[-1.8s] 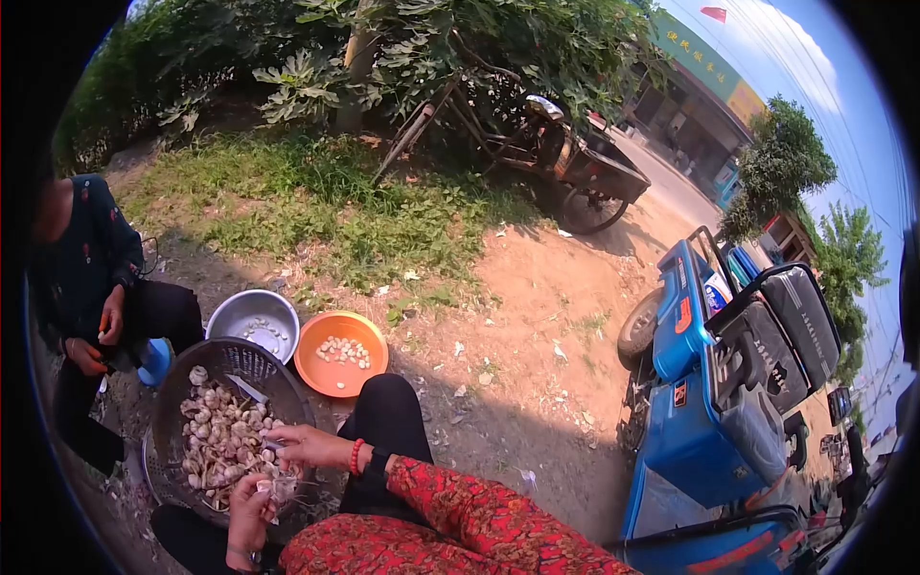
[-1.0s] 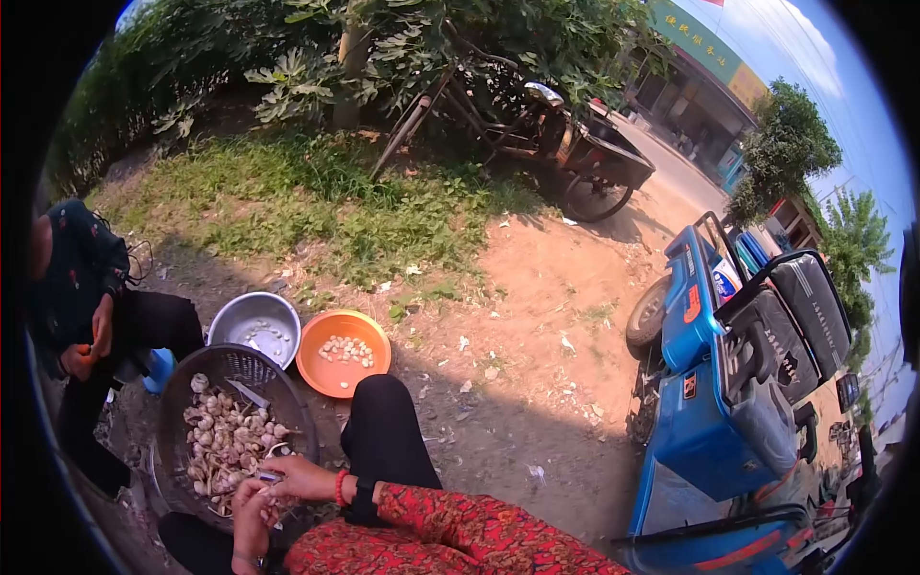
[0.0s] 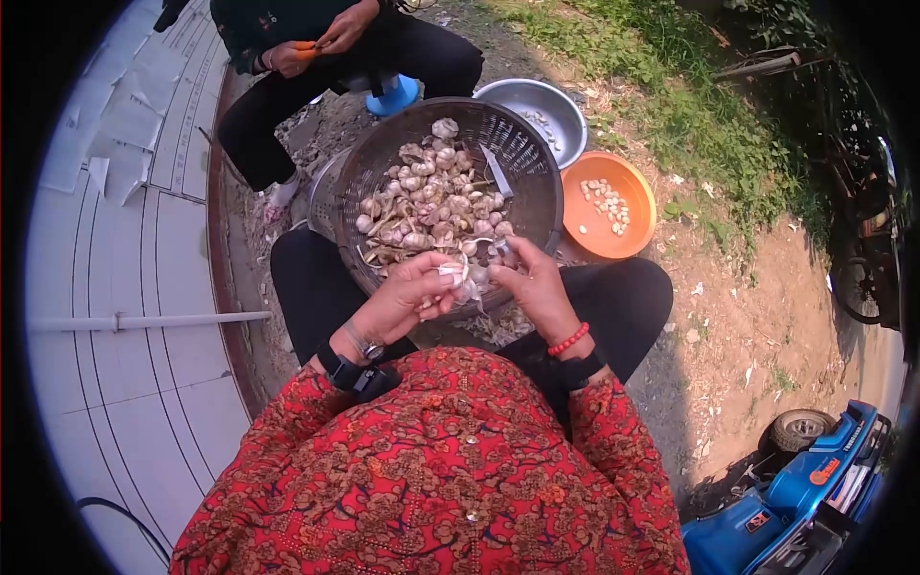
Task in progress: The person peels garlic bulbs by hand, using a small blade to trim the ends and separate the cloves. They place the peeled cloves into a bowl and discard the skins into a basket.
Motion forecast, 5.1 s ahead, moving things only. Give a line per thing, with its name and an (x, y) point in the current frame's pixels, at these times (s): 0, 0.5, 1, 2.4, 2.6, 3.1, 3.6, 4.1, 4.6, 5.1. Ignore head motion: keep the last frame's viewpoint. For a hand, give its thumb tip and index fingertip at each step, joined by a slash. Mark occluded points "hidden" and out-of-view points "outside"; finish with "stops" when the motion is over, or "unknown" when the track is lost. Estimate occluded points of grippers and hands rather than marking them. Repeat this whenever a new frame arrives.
garlic bulb piece: (456, 273) (443, 284) (441, 299) (434, 315) (434, 317) (428, 304) (412, 285) (422, 311) (419, 297) (402, 279)
small metal blade: (502, 250) (466, 284) (466, 300) (447, 301) (448, 307) (444, 308) (475, 305) (452, 299) (448, 283) (430, 260)
left hand: (451, 277)/(460, 267) (445, 291)/(450, 278) (440, 312)/(450, 293) (434, 321)/(443, 314) (434, 325)/(440, 319) (425, 306)/(436, 302) (412, 290)/(426, 277) (426, 319)/(426, 304) (417, 295)/(426, 286) (397, 280)/(410, 271)
right hand: (493, 268)/(496, 245) (469, 304)/(466, 291) (465, 320)/(461, 303) (445, 332)/(441, 319) (446, 337)/(443, 328) (443, 317)/(443, 328) (494, 326)/(482, 301) (428, 313)/(426, 301) (432, 287)/(430, 288) (412, 267)/(413, 269)

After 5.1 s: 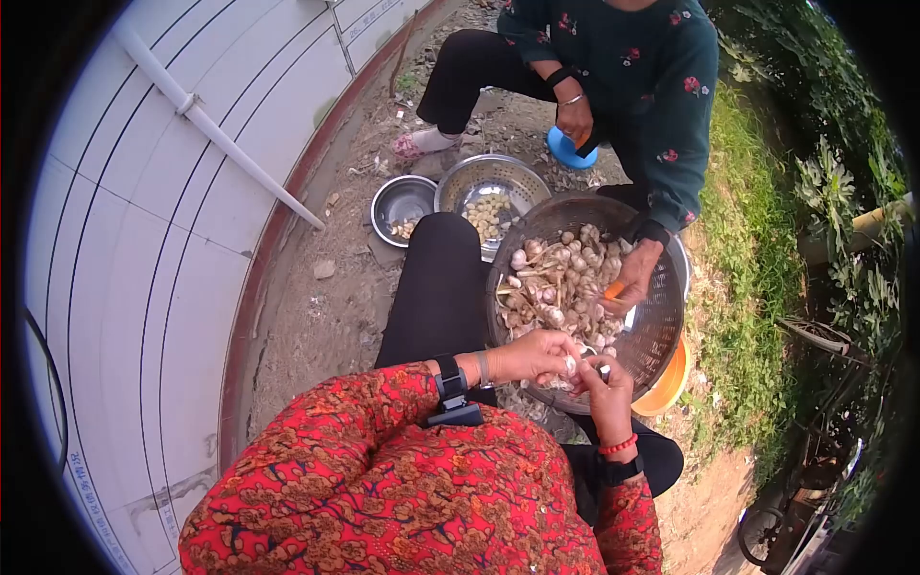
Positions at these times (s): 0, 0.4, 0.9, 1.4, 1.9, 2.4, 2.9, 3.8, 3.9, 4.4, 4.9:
garlic bulb piece: (569, 365) (560, 339) (550, 335) (544, 330) (537, 311) (564, 359) (582, 390) (577, 408) (575, 407) (580, 415) (582, 410)
small metal blade: (604, 371) (599, 272) (467, 166) (451, 132) (598, 296) (597, 384) (594, 410) (611, 409) (624, 398) (602, 412) (601, 411)
peeled garlic clove: (584, 365) (574, 272) (450, 176) hidden hidden hidden hidden hidden hidden hidden hidden
left hand: (572, 367)/(578, 363) (557, 350)/(560, 351) (543, 347)/(551, 344) (539, 348)/(547, 342) (536, 313)/(545, 305) (562, 360)/(573, 352) (580, 392)/(584, 385) (571, 408)/(575, 405) (572, 408)/(577, 404) (581, 413)/(584, 411) (584, 400)/(583, 399)
right hand: (585, 363)/(582, 363) (573, 269)/(569, 267) (445, 176)/(452, 179) (430, 141)/(433, 136) (572, 301)/(578, 282) (593, 393)/(578, 373) (588, 427)/(596, 413) (610, 419)/(613, 411) (620, 409)/(621, 402) (592, 422)/(591, 405) (589, 418)/(584, 412)

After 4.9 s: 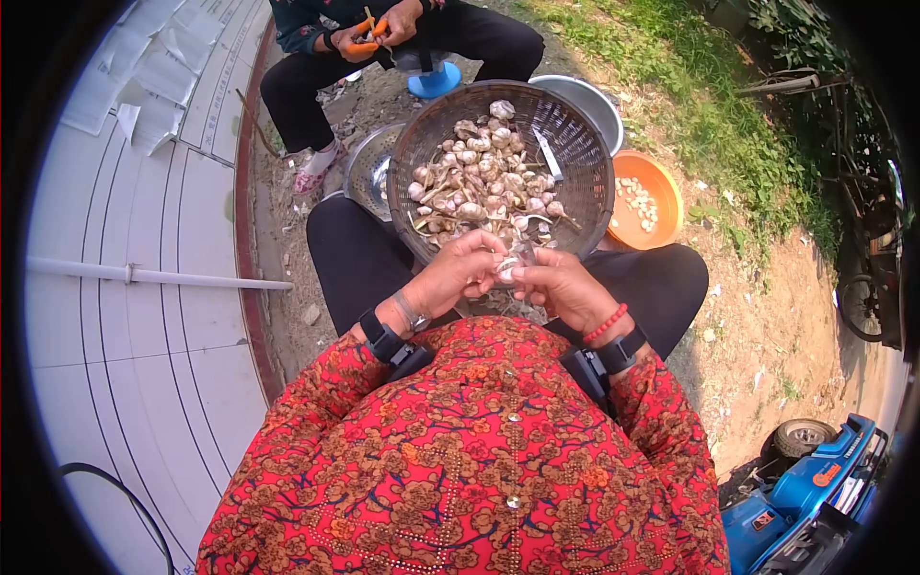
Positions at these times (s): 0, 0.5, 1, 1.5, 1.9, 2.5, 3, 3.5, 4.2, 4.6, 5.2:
garlic bulb piece: (506, 267) (488, 249) (469, 245) (478, 264) (490, 272) (482, 259) (484, 265) (485, 267) (488, 266) (481, 264) (472, 265)
small metal blade: (526, 256) (540, 233) (536, 227) (506, 267) (507, 271) (521, 274) (505, 277) (503, 276) (503, 272) (511, 262) (516, 273)
left hand: (499, 257)/(502, 257) (498, 255)/(502, 246) (489, 247)/(487, 247) (495, 272)/(495, 268) (496, 277)/(496, 269) (482, 262)/(484, 257) (483, 266)/(488, 259) (486, 269)/(491, 261) (498, 277)/(505, 265) (486, 266)/(498, 260) (491, 273)/(494, 267)
right hand: (515, 269)/(512, 268) (530, 244)/(523, 245) (518, 251)/(517, 259) (511, 282)/(511, 271) (509, 282)/(509, 284) (528, 285)/(531, 286) (509, 289)/(500, 285) (505, 286)/(501, 290) (505, 285)/(495, 284) (522, 271)/(509, 270) (519, 286)/(516, 279)

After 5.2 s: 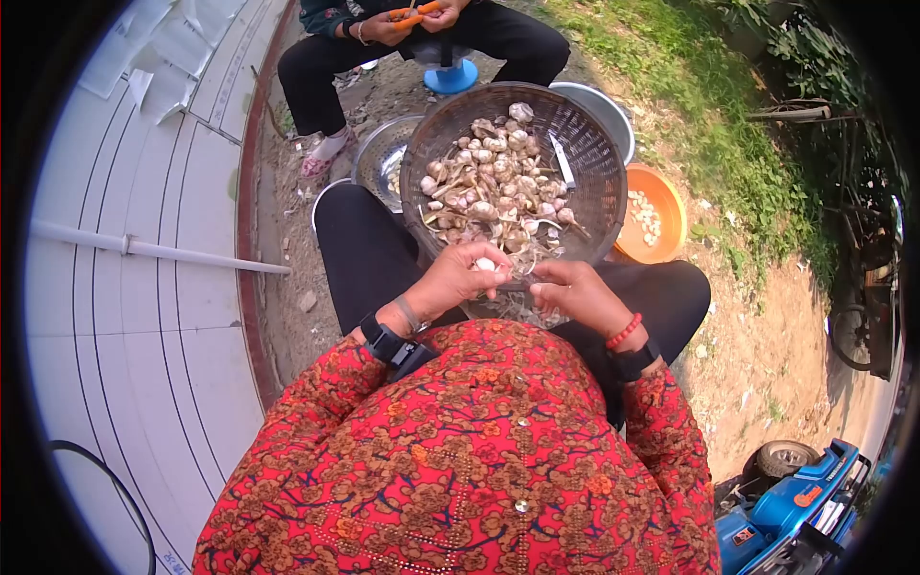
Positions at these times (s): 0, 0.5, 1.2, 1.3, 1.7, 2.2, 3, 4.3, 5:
garlic bulb piece: (487, 264) (484, 254) (499, 267) (500, 270) (501, 271) (502, 276) (504, 279) (501, 267) (507, 283)
small metal blade: (530, 276) (539, 255) (523, 277) (522, 279) (524, 280) (527, 282) (526, 285) (517, 279) (521, 255)
left hand: (506, 275)/(509, 269) (498, 257)/(503, 252) (513, 276)/(517, 270) (512, 279)/(518, 272) (513, 280)/(521, 272) (514, 294)/(515, 281) (516, 290)/(519, 280) (505, 268)/(505, 261) (510, 288)/(514, 279)
right hand: (533, 290)/(529, 282) (557, 273)/(552, 253) (532, 296)/(523, 283) (529, 294)/(522, 284) (529, 293)/(523, 287) (534, 297)/(528, 289) (535, 294)/(524, 290) (525, 292)/(523, 275) (536, 265)/(527, 256)

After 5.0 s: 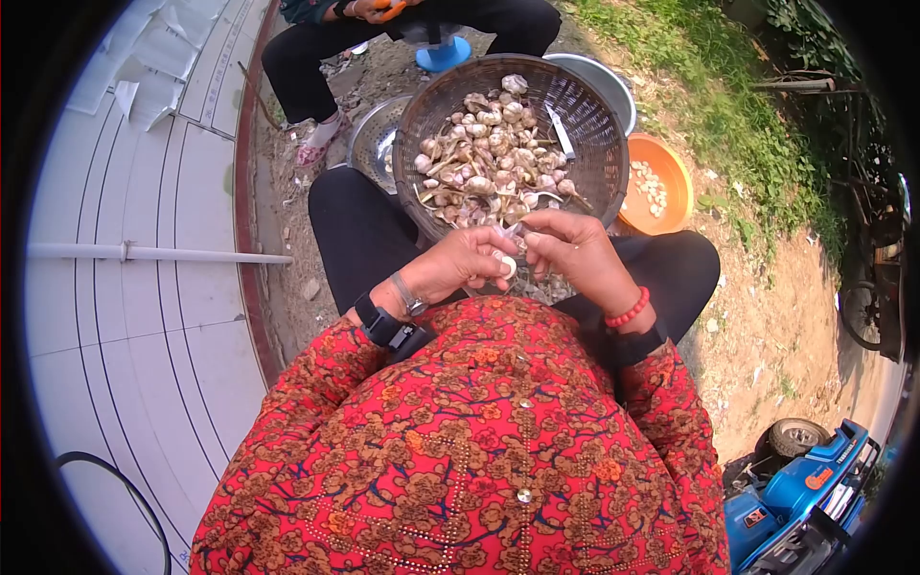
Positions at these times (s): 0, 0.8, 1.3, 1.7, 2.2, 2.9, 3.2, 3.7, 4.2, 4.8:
garlic bulb piece: (503, 259) (502, 242) (500, 227) (505, 217) (504, 227) (494, 253) (501, 256) (502, 262) (504, 258) (507, 254)
small metal blade: (516, 229) (540, 232) (689, 188) (679, 173) (528, 233) (513, 257) (515, 263) (512, 268) (511, 268) (516, 262)
peeled garlic clove: hidden (525, 261) (663, 183) hidden hidden hidden hidden hidden hidden hidden
left hand: (507, 264)/(512, 254) (517, 250)/(521, 236) (504, 227)/(507, 223) (500, 218)/(504, 213) (498, 225)/(509, 217) (495, 250)/(501, 244) (498, 250)/(503, 249) (504, 250)/(504, 256) stops
right hand: (532, 238)/(523, 229) (524, 246)/(522, 243) (672, 179)/(670, 179) (668, 169)/(662, 169) (533, 247)/(528, 228) (519, 267)/(518, 248) (521, 278)/(523, 254) (520, 282)/(524, 266) (518, 280)/(522, 273) (523, 279)/(525, 262)

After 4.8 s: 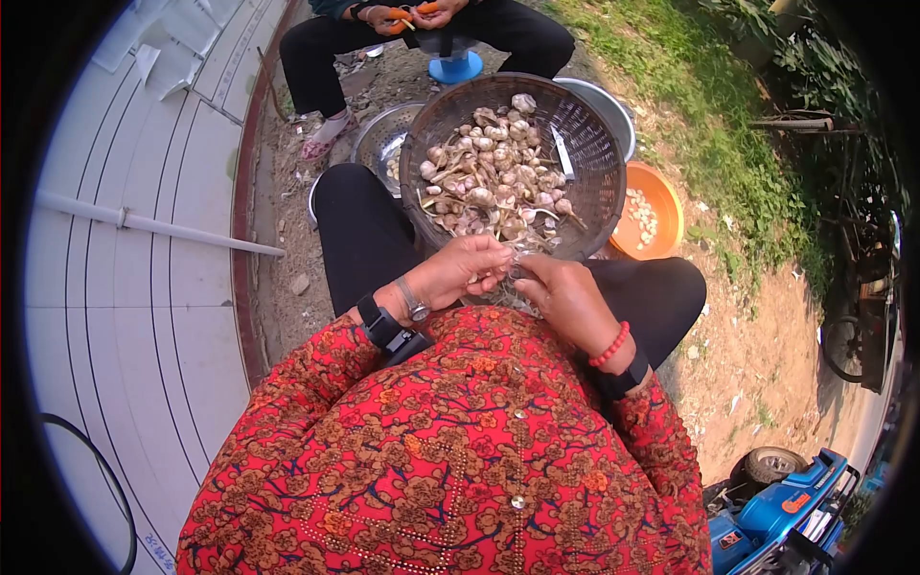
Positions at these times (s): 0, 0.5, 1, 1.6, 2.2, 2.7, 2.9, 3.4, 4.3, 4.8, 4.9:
left hand: (506, 252)/(506, 262) (515, 256)/(509, 266) (506, 250)/(510, 257) (516, 270)/(523, 260) (515, 277)/(520, 264) (507, 280)/(516, 265) (514, 278)/(522, 264) (510, 258)/(522, 254) (514, 282)/(507, 276) (513, 287)/(515, 273) (513, 291)/(515, 276)

